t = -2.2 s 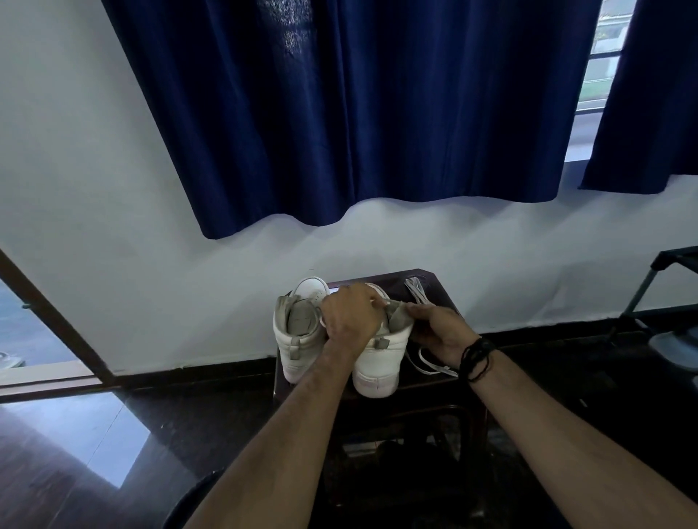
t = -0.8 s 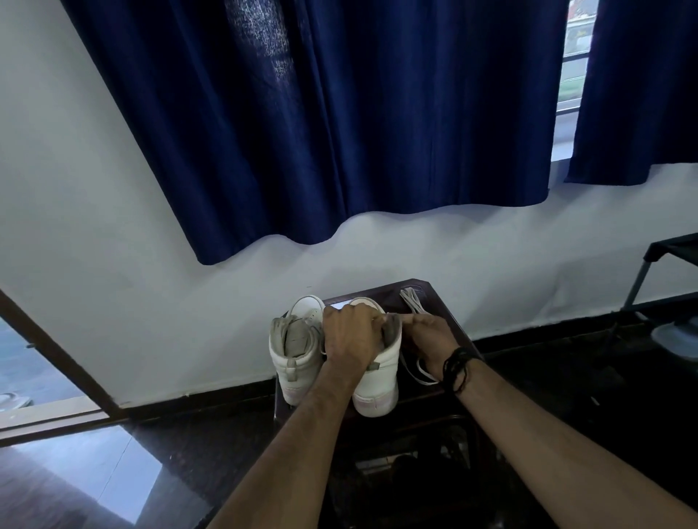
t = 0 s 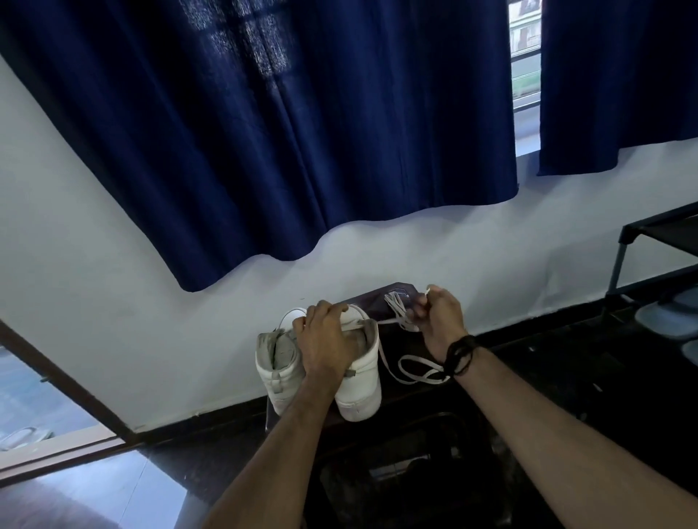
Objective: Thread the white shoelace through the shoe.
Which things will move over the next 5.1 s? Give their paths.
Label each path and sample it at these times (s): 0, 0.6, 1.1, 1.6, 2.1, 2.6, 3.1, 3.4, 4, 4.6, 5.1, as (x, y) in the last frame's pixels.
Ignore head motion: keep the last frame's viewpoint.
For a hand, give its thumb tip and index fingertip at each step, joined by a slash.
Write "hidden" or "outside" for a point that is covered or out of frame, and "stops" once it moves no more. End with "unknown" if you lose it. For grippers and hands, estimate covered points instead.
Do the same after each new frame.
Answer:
white sneaker: (359, 366) (356, 364) (357, 363) (357, 363) (357, 363) (356, 363) (346, 379) (342, 375) (349, 367) stops
white shoelace: (395, 344) (398, 321) (393, 346) (387, 386) (388, 370) (373, 319) (372, 336) (382, 352) (387, 364) (413, 368) (412, 368)
left hand: (353, 336)/(347, 313) (331, 340)/(326, 322) (327, 339)/(318, 325) (327, 340)/(319, 326) (326, 339)/(319, 325) (332, 340)/(321, 318) (348, 324)/(356, 344) (330, 331)/(324, 349) (328, 321)/(322, 336) (310, 345)/(316, 344) (308, 345)/(316, 343)
right hand: (427, 296)/(424, 293) (441, 260)/(438, 265) (410, 326)/(411, 345) (386, 376)/(389, 380) (387, 344)/(379, 346) (395, 256)/(390, 277) (393, 264)/(379, 270) (395, 326)/(397, 320) (338, 303)/(336, 313) (344, 328)/(339, 329) (341, 329)/(340, 328)

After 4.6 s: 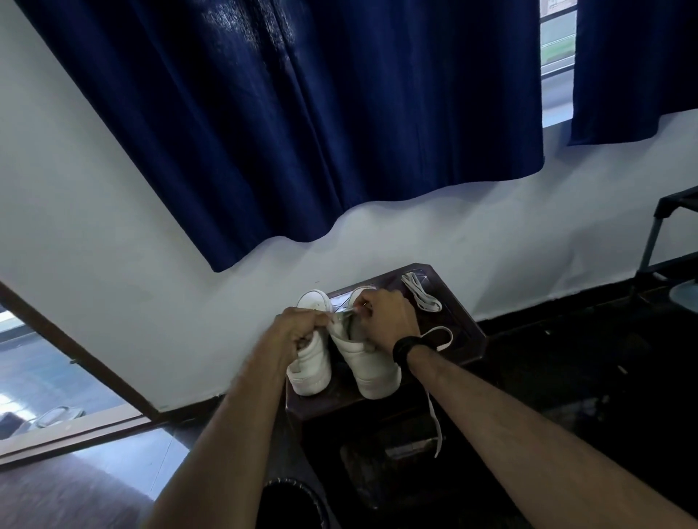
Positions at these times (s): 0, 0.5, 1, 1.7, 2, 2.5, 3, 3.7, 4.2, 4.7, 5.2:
white shoelace: (434, 347) (432, 347) (433, 349) (431, 349) (429, 350) (425, 351) (424, 345) (332, 315) (327, 315) (334, 316) (349, 315)
left hand: (327, 325)/(334, 323) (326, 325)/(334, 322) (330, 326)/(339, 322) (333, 317)/(335, 318) (332, 316)/(334, 313) (332, 316)/(335, 318) (332, 322)/(338, 317) (304, 310)/(303, 309) (306, 322)/(319, 297) (305, 319)/(310, 322) (305, 301)/(303, 306)
right hand: (362, 307)/(357, 308) (359, 308)/(358, 308) (359, 311)/(357, 311) (359, 314)/(356, 312) (356, 315)/(355, 313) (341, 315)/(354, 322) (346, 315)/(353, 316) (348, 325)/(363, 317) (358, 324)/(365, 315) (362, 326)/(368, 312) (377, 297)/(399, 308)

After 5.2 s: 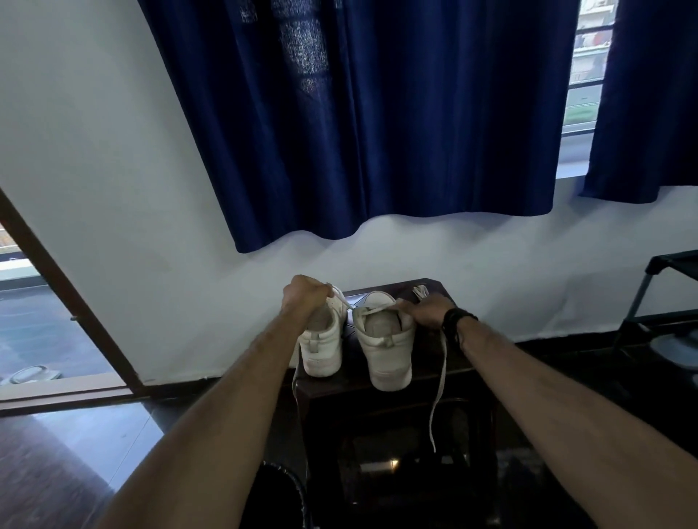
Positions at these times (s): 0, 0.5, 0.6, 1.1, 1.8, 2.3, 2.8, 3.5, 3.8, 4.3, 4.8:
white shoelace: (369, 310) (374, 303) (375, 303) (375, 304) (360, 308) (360, 309) (368, 310) (402, 297) (387, 305) (411, 312) (373, 302)
left hand: (332, 290)/(329, 295) (338, 262)/(339, 273) (341, 253)/(343, 263) (335, 276)/(329, 277) (346, 312)/(348, 317) (356, 313)/(357, 312) (329, 298)/(313, 309) (390, 290)/(392, 306) (355, 293)/(351, 306) (362, 286)/(344, 309) (348, 320)/(350, 316)
right hand: (398, 298)/(413, 312) (401, 266)/(391, 265) (403, 264)/(391, 262) (410, 282)/(407, 286) (390, 321)/(379, 294) (393, 317)/(383, 300) (393, 302)/(414, 308) (413, 259)/(397, 257) (421, 288)/(426, 296) (395, 268)/(387, 277) (376, 297)/(372, 300)

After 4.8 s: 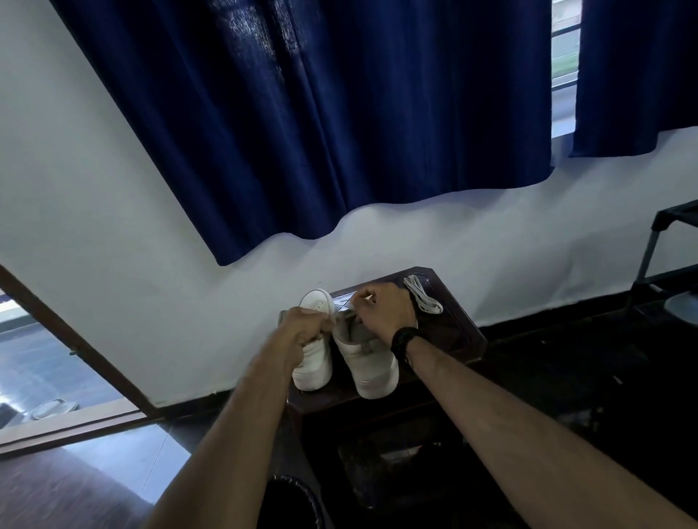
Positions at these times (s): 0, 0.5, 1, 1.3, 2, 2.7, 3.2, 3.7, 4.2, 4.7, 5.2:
white shoelace: (354, 304) (411, 317) (412, 317) (410, 317) (404, 322) (407, 321) (298, 330) (287, 340) (316, 337) (294, 308) (311, 300)
left hand: (331, 327)/(332, 324) (322, 325)/(326, 321) (326, 327)/(331, 323) (336, 323)/(331, 323) (325, 330)/(334, 332) (317, 318)/(320, 327) (271, 276)/(267, 291) (267, 309)/(269, 319) (304, 322)/(311, 320) (301, 273)/(304, 292) (280, 283)/(287, 279)
right hand: (356, 299)/(353, 302) (352, 313)/(352, 315) (346, 311)/(350, 316) (349, 311)/(349, 313) (346, 318)/(351, 328) (345, 321)/(349, 320) (359, 319)/(361, 306) (373, 323)/(377, 305) (387, 308)/(383, 293) (341, 297)/(346, 300) (357, 270)/(343, 292)

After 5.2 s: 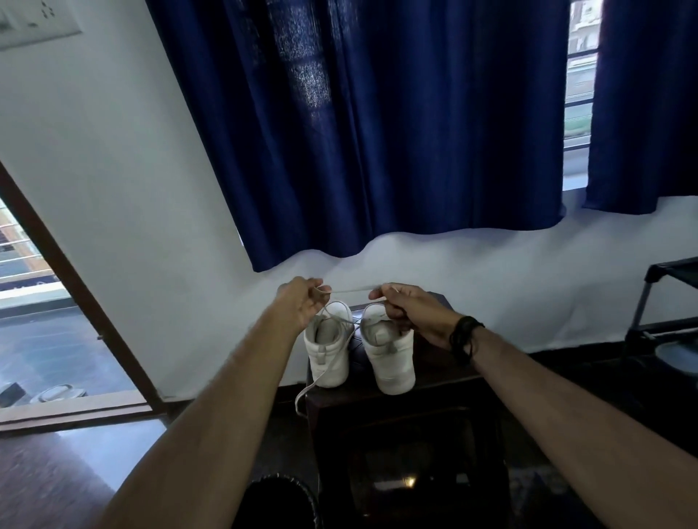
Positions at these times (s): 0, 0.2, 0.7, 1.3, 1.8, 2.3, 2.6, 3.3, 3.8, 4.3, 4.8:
white shoelace: (342, 304) (352, 325) (377, 311) (333, 341) (330, 346) (328, 345) (326, 344) (327, 343) (329, 341) stops
left hand: (316, 287)/(322, 285) (334, 293)/(315, 285) (385, 295)/(383, 315) (388, 303)/(388, 314) (386, 311)/(388, 314) (390, 314)/(389, 322) (389, 309)/(390, 317) (394, 320)/(391, 311) (390, 314)/(380, 297) (392, 309)/(387, 291) (394, 313)/(389, 292)
right hand: (385, 283)/(371, 300) (377, 289)/(371, 309) (378, 311)/(383, 307) (410, 319)/(400, 321) (408, 327)/(404, 322) (403, 321)/(402, 317) (406, 321)/(401, 319) stops

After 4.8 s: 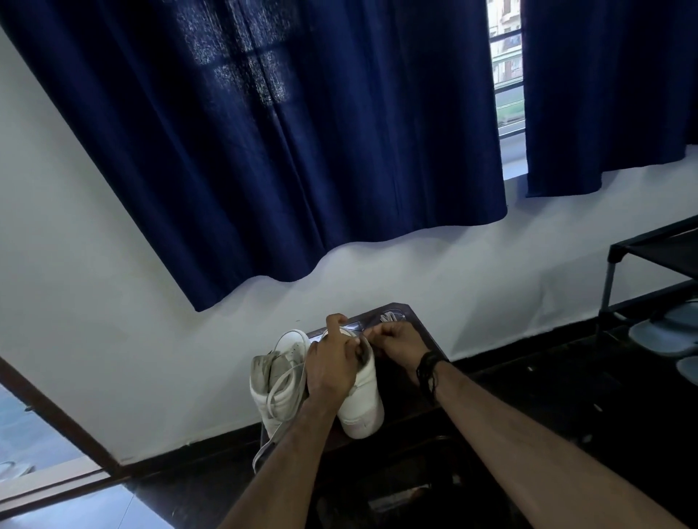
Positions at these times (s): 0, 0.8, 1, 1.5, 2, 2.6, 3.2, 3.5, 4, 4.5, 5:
white sneaker: (359, 388) (362, 387) (361, 388) (356, 386) (350, 386) (349, 387) (345, 386) (345, 386) (341, 391) stops
white shoelace: (280, 384) (283, 383) (358, 341) (377, 336) (354, 344) (361, 344) (343, 347) (340, 348) (339, 348) (325, 346) (315, 335)
left hand: (351, 341)/(342, 318) (352, 337)/(351, 340) (355, 344)/(352, 340) (354, 362)/(322, 349) (321, 361)/(307, 353) (322, 368)/(311, 362) (319, 369)/(323, 370) (321, 361)/(314, 359) (320, 349)/(289, 358) (257, 248)/(251, 255) (261, 218)/(254, 218)
right hand: (368, 341)/(363, 344) (364, 329)/(359, 339) (375, 319)/(372, 322) (426, 308)/(427, 315) (364, 343)/(371, 358) (390, 344)/(391, 360) (361, 347)/(366, 355) (365, 351)/(365, 355) (359, 331)/(375, 336) (351, 241)/(355, 248) (330, 203)/(332, 202)

